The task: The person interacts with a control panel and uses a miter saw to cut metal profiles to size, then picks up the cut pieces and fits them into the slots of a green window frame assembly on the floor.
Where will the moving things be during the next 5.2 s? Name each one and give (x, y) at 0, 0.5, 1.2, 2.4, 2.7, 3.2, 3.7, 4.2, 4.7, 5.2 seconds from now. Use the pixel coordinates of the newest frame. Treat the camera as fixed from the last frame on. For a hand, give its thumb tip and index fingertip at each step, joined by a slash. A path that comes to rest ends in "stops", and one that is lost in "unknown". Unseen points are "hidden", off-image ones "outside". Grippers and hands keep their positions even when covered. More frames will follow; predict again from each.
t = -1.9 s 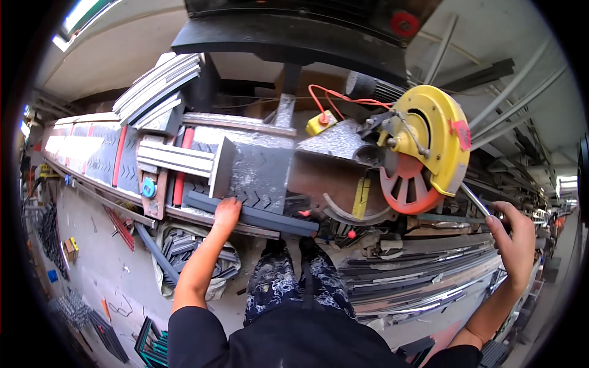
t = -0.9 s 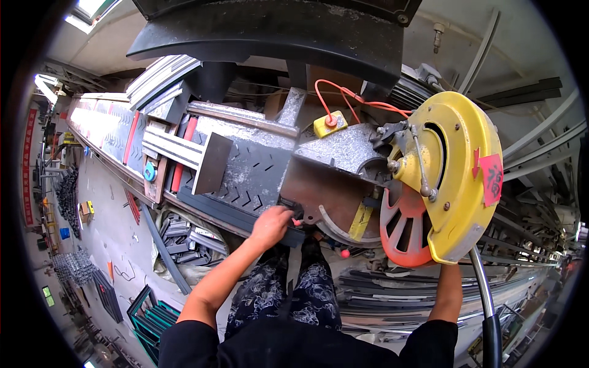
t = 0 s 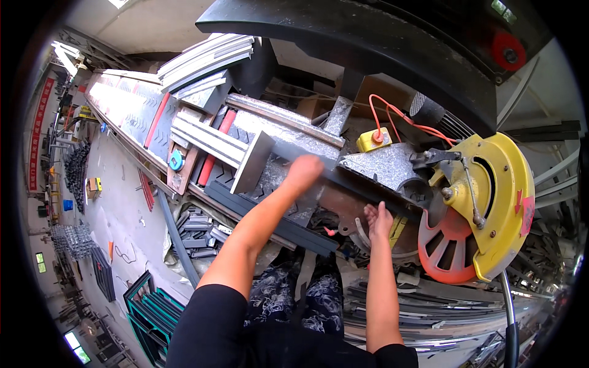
yellow miter saw head with lever handle: (488, 202) (488, 202) (492, 202) (520, 212) stops
short dark gray metal profile: (339, 177) (343, 176) (348, 172) stops
left hand: (317, 171)/(317, 170) (330, 179)/(332, 167) (333, 169)/(332, 168) (336, 172)/(337, 170) stops
right hand: (381, 201)/(374, 204) (382, 194)/(380, 191) (511, 345)/(515, 335) outside outside outside outside outside outside outside

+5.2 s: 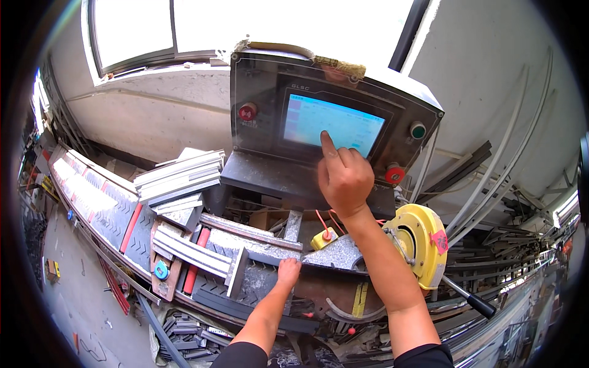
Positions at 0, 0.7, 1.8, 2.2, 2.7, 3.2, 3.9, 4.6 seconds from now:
yellow miter saw head with lever handle: (420, 243) (420, 243) (421, 246) (409, 270) (390, 284) (387, 282) (370, 278) (391, 279)
left hand: (298, 269)/(298, 267) (299, 270)/(299, 266) (299, 268)/(301, 265) (295, 270)/(297, 265) (295, 268)/(295, 265) (294, 270)/(295, 265) (285, 265)/(285, 259) (291, 265)/(291, 264)
right hand: (330, 158)/(326, 134) (348, 173)/(345, 152) (473, 300)/(482, 284) (423, 350)/(434, 338) (382, 359)/(388, 360) (377, 356)/(383, 354) (365, 352)/(371, 352) (392, 356)/(399, 357)

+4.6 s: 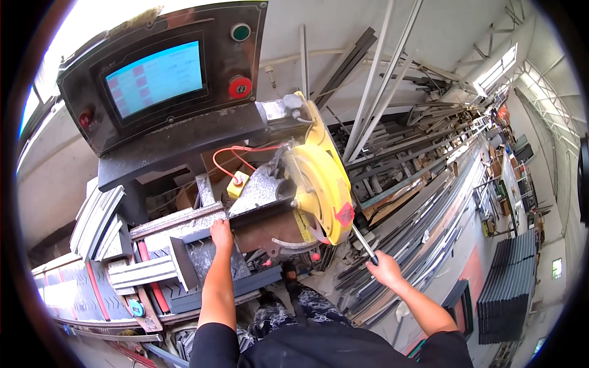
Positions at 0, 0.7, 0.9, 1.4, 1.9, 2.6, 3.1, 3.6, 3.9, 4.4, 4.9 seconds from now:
yellow miter saw head with lever handle: (322, 191) (327, 182) (324, 154) (317, 145) stops
short dark gray metal profile: (245, 219) (242, 220) (239, 222) (231, 228) (237, 212) (231, 305) (198, 333) (202, 342) (197, 348) (201, 348) (196, 342)
long dark gray metal profile: (166, 355) (166, 355) (166, 355) (166, 355) (166, 355) (166, 355) (166, 355) (166, 355) outside outside outside
left hand: (226, 227)/(226, 226) (228, 228)/(228, 224) (227, 227)/(227, 224) (245, 296)/(234, 288) (300, 335)/(293, 336) outside outside outside (239, 360)/(240, 360) (248, 357)/(246, 353) (247, 355)/(246, 352)
right hand: (367, 264)/(375, 262) (380, 251)/(391, 247) (399, 197)/(411, 189) (258, 244)/(251, 235) (232, 217)/(234, 215) (237, 313)/(229, 306) (190, 342)/(185, 331) (204, 345)/(194, 335) (236, 356)/(224, 342) (236, 351)/(228, 343) (230, 346)/(231, 341)

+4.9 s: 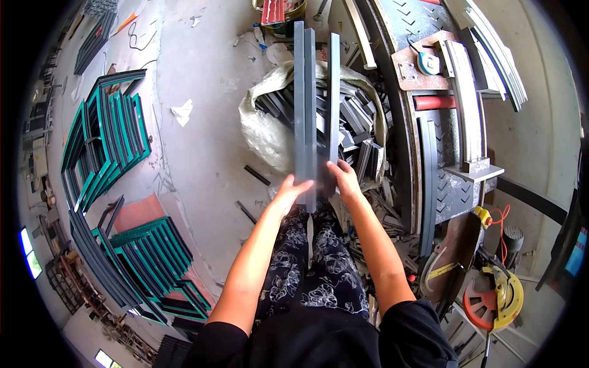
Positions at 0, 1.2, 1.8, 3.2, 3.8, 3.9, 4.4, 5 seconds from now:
short dark gray metal profile: (333, 110) (357, 98) (422, 167) (193, 167) (110, 109) (106, 70) (75, 86) (96, 126)
short dark gray metal profile: (429, 188) (429, 188) (414, 167) (182, 180) (75, 204) (74, 205) (75, 179) (84, 159)
long dark gray metal profile: (299, 115) (290, 105) (259, 148) (116, 162) (64, 223) (61, 222) (60, 192) (69, 172)
left hand: (309, 181)/(306, 174) (291, 143)/(269, 132) (273, 166)/(268, 167) (175, 171)/(191, 161) (82, 205)/(85, 200) (77, 206)/(80, 204) (78, 180)/(82, 180) (84, 158)/(90, 159)
right hand: (329, 163)/(328, 160) (359, 177)/(371, 170) (418, 198)/(432, 190) (190, 189)/(196, 177) (116, 127)/(115, 110) (109, 90)/(112, 76) (69, 92)/(73, 88) (89, 122)/(91, 123)

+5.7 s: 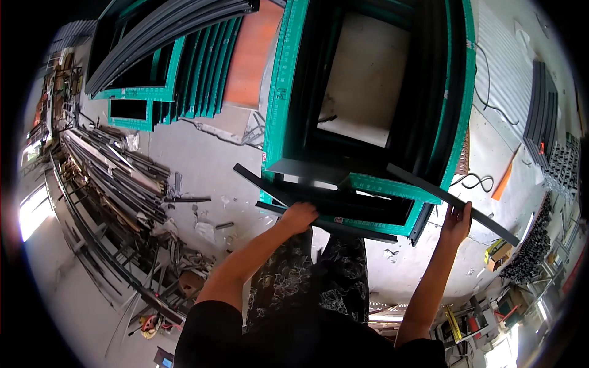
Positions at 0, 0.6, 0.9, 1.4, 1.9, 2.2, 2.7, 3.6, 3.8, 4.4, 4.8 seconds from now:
short dark gray metal profile: (455, 201) (445, 185) (435, 181) (367, 165) (360, 172) (365, 175) (365, 176) (366, 162) (363, 169) (359, 174) (359, 174)
short dark gray metal profile: (327, 226) (330, 225) (325, 224) (371, 179) (364, 165) (368, 163) (366, 164) (381, 134) (379, 136) (381, 144) (381, 142)
left hand: (307, 226)/(314, 217) (309, 224)/(320, 214) (304, 227)/(316, 213) (339, 178)/(356, 155) (336, 171)/(345, 159) (344, 173)/(348, 160) (346, 174)/(347, 163) (335, 163)/(333, 149) (331, 166)/(327, 153) (335, 170)/(331, 157) (336, 171)/(330, 158)
right hand: (469, 206)/(467, 203) (467, 190)/(462, 184) (459, 186)/(454, 180) (389, 167)/(384, 166) (397, 178)/(406, 166) (396, 184)/(402, 169) (393, 182)/(399, 168) (385, 168)/(391, 157) (381, 174)/(388, 162) (384, 200)/(395, 169) (384, 197)/(396, 167)

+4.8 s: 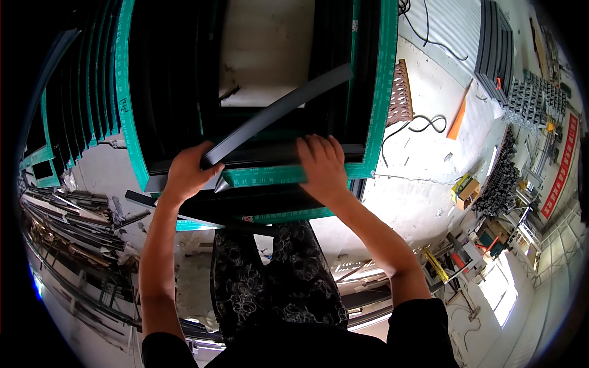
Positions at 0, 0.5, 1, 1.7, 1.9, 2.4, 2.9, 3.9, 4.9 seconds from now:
short dark gray metal profile: (260, 156) (259, 158) (261, 160) (256, 163) (257, 161) (259, 162) (256, 164) (271, 165) (259, 168)
right hand: (298, 177)/(300, 139) (316, 171)/(327, 135) (319, 165)/(331, 142) (321, 176)/(327, 144) (327, 159)/(328, 149) (328, 165)/(330, 152) (329, 133)/(336, 100) (333, 158)/(335, 150) (308, 189)/(311, 154)

